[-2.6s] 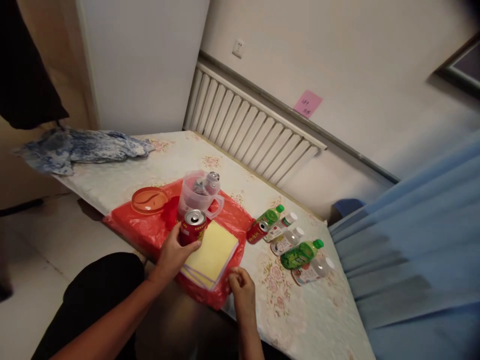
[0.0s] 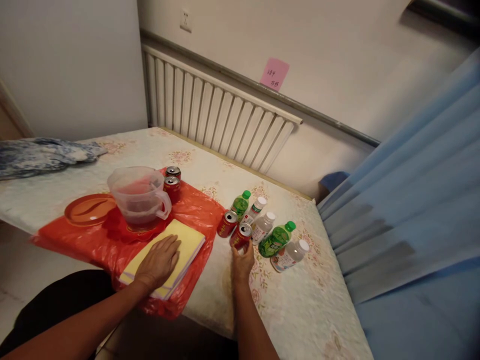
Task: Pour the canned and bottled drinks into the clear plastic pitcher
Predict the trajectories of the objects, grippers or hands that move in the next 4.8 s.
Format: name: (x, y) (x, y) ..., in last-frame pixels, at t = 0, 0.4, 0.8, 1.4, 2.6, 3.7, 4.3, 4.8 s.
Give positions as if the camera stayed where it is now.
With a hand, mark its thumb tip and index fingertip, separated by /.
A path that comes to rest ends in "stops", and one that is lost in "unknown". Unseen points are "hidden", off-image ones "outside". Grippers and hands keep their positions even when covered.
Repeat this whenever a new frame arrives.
right hand: (235, 245)/(247, 237) (235, 243)/(246, 236) (235, 241)/(247, 234) (237, 242)/(248, 236) (239, 244)/(248, 236) (218, 246)/(217, 232) stops

